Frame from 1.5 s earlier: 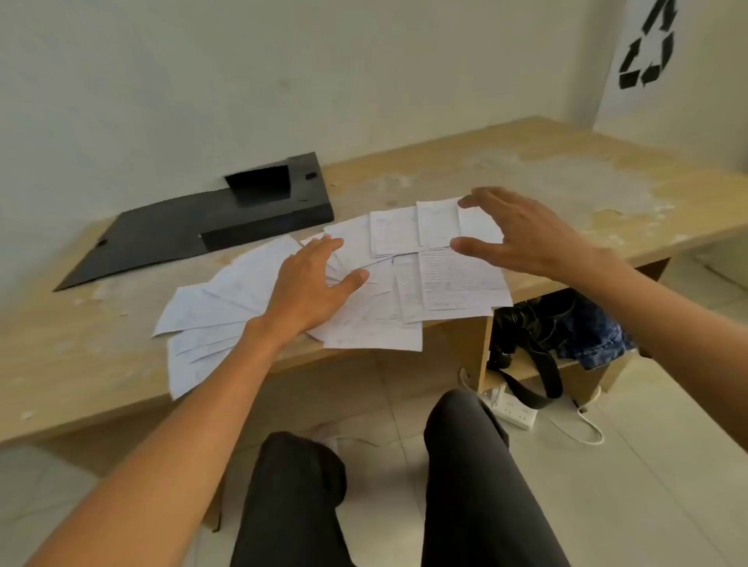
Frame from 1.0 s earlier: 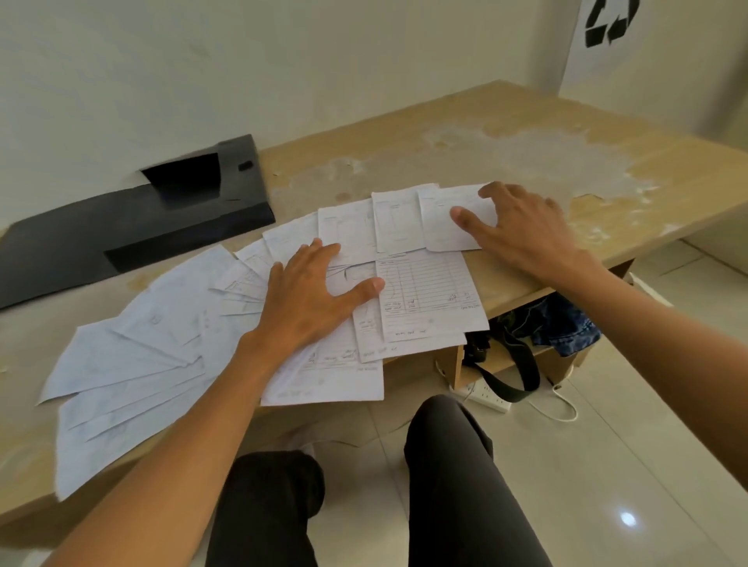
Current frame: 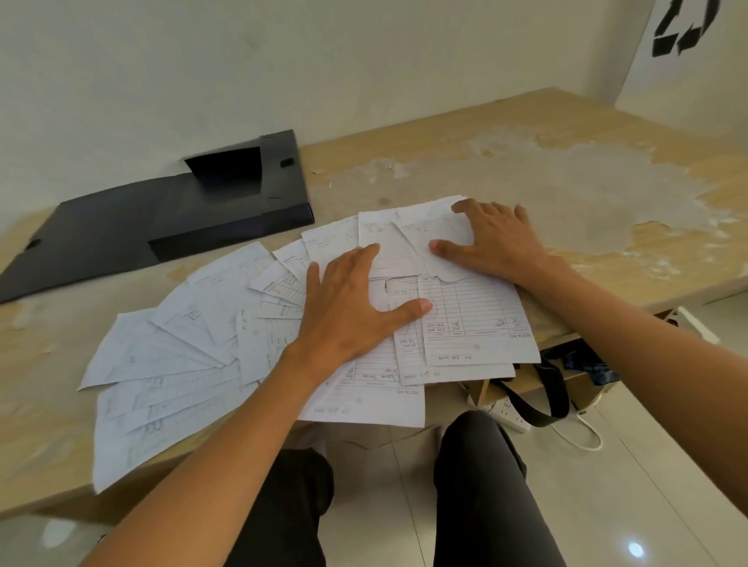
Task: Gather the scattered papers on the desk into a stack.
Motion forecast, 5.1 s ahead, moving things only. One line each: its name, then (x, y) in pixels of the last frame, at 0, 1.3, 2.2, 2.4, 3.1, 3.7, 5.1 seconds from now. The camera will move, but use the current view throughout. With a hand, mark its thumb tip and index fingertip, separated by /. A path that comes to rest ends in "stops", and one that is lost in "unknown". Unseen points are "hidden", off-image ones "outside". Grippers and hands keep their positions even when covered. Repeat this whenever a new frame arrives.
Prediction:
bunch of white paper receipts: (339, 310) (319, 318) (309, 317) (308, 318) (299, 320) (297, 321) (290, 316)
left hand: (426, 300)/(376, 241) (395, 352)/(333, 267) (390, 337)/(303, 263) (364, 336)/(283, 268) (369, 357)/(290, 283) (378, 377)/(293, 283) (317, 358)/(255, 292)
right hand: (432, 242)/(457, 207) (410, 248)/(433, 211) (392, 249)/(420, 214) (388, 248)/(413, 212) (379, 250)/(399, 213) (376, 249)/(397, 213) (363, 254)/(382, 219)

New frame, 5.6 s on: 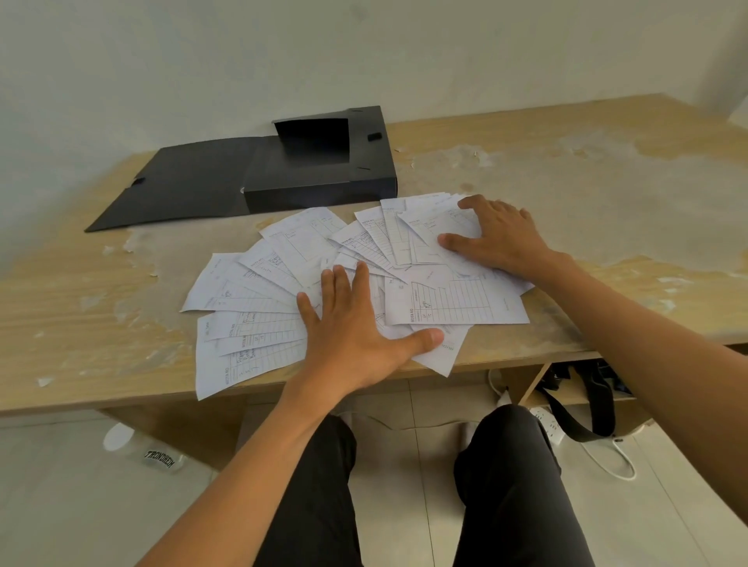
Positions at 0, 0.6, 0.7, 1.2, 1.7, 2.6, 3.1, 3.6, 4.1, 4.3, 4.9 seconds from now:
bunch of white paper receipts: (365, 282) (364, 279) (364, 279) (360, 281) (354, 285) (345, 288) stops
left hand: (437, 334)/(361, 249) (392, 286)/(354, 255) (414, 302)/(357, 256) (395, 300)/(341, 241) (405, 311)/(333, 237) (402, 332)/(329, 243) (400, 329)/(330, 244) (383, 318)/(327, 245) (402, 339)/(328, 249) (391, 327)/(322, 249) (394, 331)/(322, 252)
right hand: (441, 234)/(462, 204) (441, 233)/(462, 202) (441, 234)/(460, 202) (423, 237)/(439, 204) (401, 243)/(409, 203) (379, 243)/(381, 210) (378, 252)/(379, 218) (376, 261)/(377, 228) (373, 266)/(375, 238) stops

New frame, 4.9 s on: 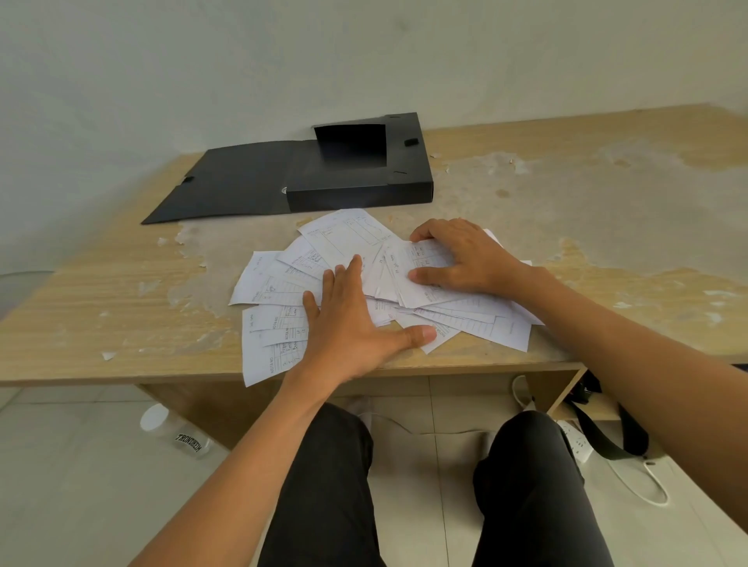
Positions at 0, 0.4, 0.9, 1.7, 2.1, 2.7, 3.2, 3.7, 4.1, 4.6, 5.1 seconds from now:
bunch of white paper receipts: (383, 288) (383, 287) (380, 285) (377, 280) (364, 275) (356, 268) (353, 266) (361, 264) (367, 267) (363, 263) (369, 273)
left hand: (430, 329)/(361, 250) (414, 306)/(353, 248) (426, 317)/(351, 246) (362, 329)/(293, 255) (326, 338)/(263, 274) (306, 321)/(250, 257) (302, 306)/(233, 249) (324, 244)/(300, 233) (325, 234)/(311, 237) (321, 268)/(318, 253) (327, 288)/(325, 259)
right hand: (409, 270)/(412, 240) (408, 271)/(410, 239) (404, 266)/(408, 241) (408, 302)/(408, 234) (387, 292)/(401, 228) (378, 279)/(397, 218) (366, 286)/(376, 228) (365, 293)/(375, 229) (364, 299)/(374, 233) (369, 292)/(385, 224) (387, 283)/(404, 225)

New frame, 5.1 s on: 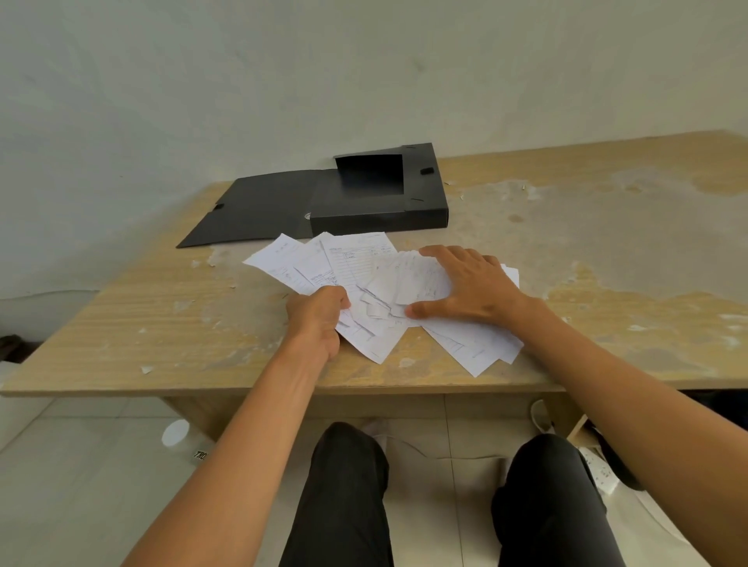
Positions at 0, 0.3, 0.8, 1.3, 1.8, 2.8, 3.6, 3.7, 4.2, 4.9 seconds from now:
bunch of white paper receipts: (387, 295) (390, 303) (403, 315) (416, 308) (425, 299) (440, 290) (431, 280) (430, 282) (432, 261) (401, 257)
single white paper receipt: hidden hidden hidden hidden hidden (549, 314) (529, 314) (528, 315) (524, 292) (518, 262)
left hand: (347, 309)/(346, 281) (355, 319)/(357, 289) (371, 327)/(369, 294) (382, 326)/(384, 289) (415, 311)/(404, 276) (436, 303)/(428, 277) (438, 301)/(433, 274) (440, 301)/(434, 274) (441, 292)/(439, 262) (397, 280)/(396, 256)
right hand: (405, 304)/(421, 249) (398, 300)/(423, 247) (433, 326)/(441, 245) (444, 328)/(451, 274) (429, 305)/(451, 275) (518, 266)/(511, 253) (511, 258)/(507, 271) (511, 255)/(510, 271) (477, 252)/(471, 261) (520, 240)/(512, 239)

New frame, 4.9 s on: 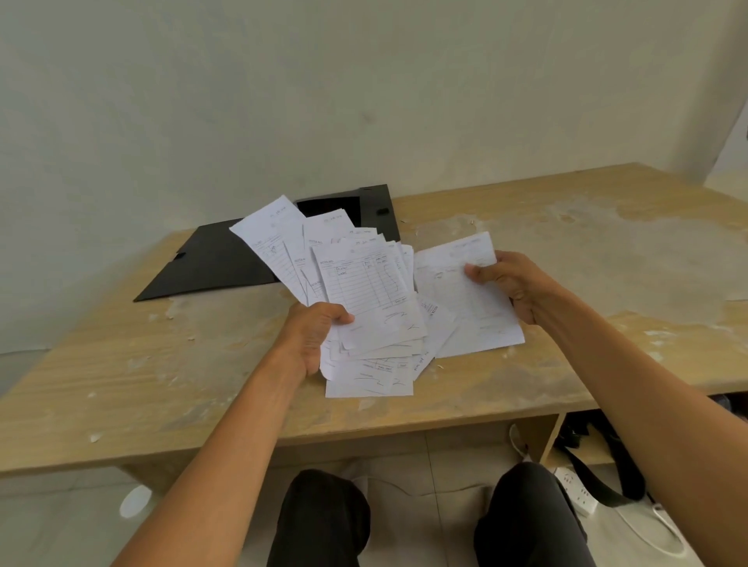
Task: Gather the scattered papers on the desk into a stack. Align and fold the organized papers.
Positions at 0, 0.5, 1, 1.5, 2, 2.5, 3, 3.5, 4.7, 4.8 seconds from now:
bunch of white paper receipts: (356, 298) (362, 298) (366, 292) (361, 240) (350, 226) (333, 219) (331, 232) (332, 232) (336, 268) (336, 269)
single white paper receipt: (467, 295) (463, 272) (412, 300) (399, 277) (382, 273) (365, 262) (352, 278) (354, 273) hidden hidden
left hand: (354, 321)/(352, 297) (362, 323)/(363, 297) (372, 316)/(377, 288) (379, 262)/(365, 228) (370, 267)/(357, 227) (355, 253)/(339, 214) (339, 248)/(323, 214) (333, 248)/(313, 216) (286, 198)/(309, 202) (287, 204)/(312, 205)
right hand: (465, 274)/(460, 273) (462, 253)/(458, 257) (412, 273)/(435, 261) (399, 248)/(407, 225) (387, 250)/(403, 232) (367, 246)/(371, 230) (351, 263)/(358, 222) (366, 275)/(376, 235) (356, 280)/(356, 252) (354, 279)/(354, 252)

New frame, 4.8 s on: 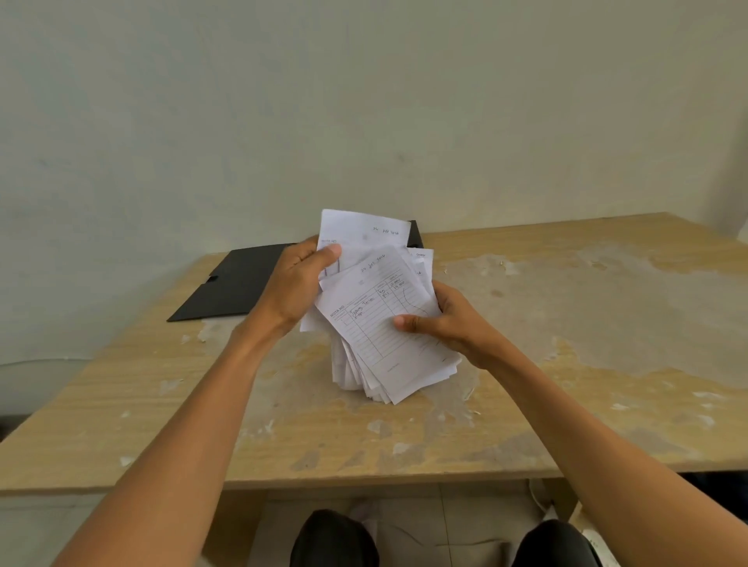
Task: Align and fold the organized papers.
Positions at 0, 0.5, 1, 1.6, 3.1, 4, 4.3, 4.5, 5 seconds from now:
bunch of white paper receipts: (378, 307) (386, 318) (395, 323) (405, 332) (414, 333) (418, 338) (417, 337) (421, 336) (421, 330)
left hand: (336, 243)/(361, 245) (369, 296)/(352, 271) (397, 314)/(363, 276) (397, 294)/(389, 268) (395, 281)/(366, 262) (394, 287)/(373, 269) (411, 309)/(408, 301) (412, 310)/(413, 304) (400, 276)/(381, 246)
right hand: (395, 319)/(394, 291) (398, 320)/(397, 292) (400, 317)/(416, 280) (403, 298)/(408, 249) (419, 285)/(436, 254) (423, 298)/(439, 263) (416, 312)/(417, 295) (420, 310)/(420, 296) (424, 294)/(436, 262)

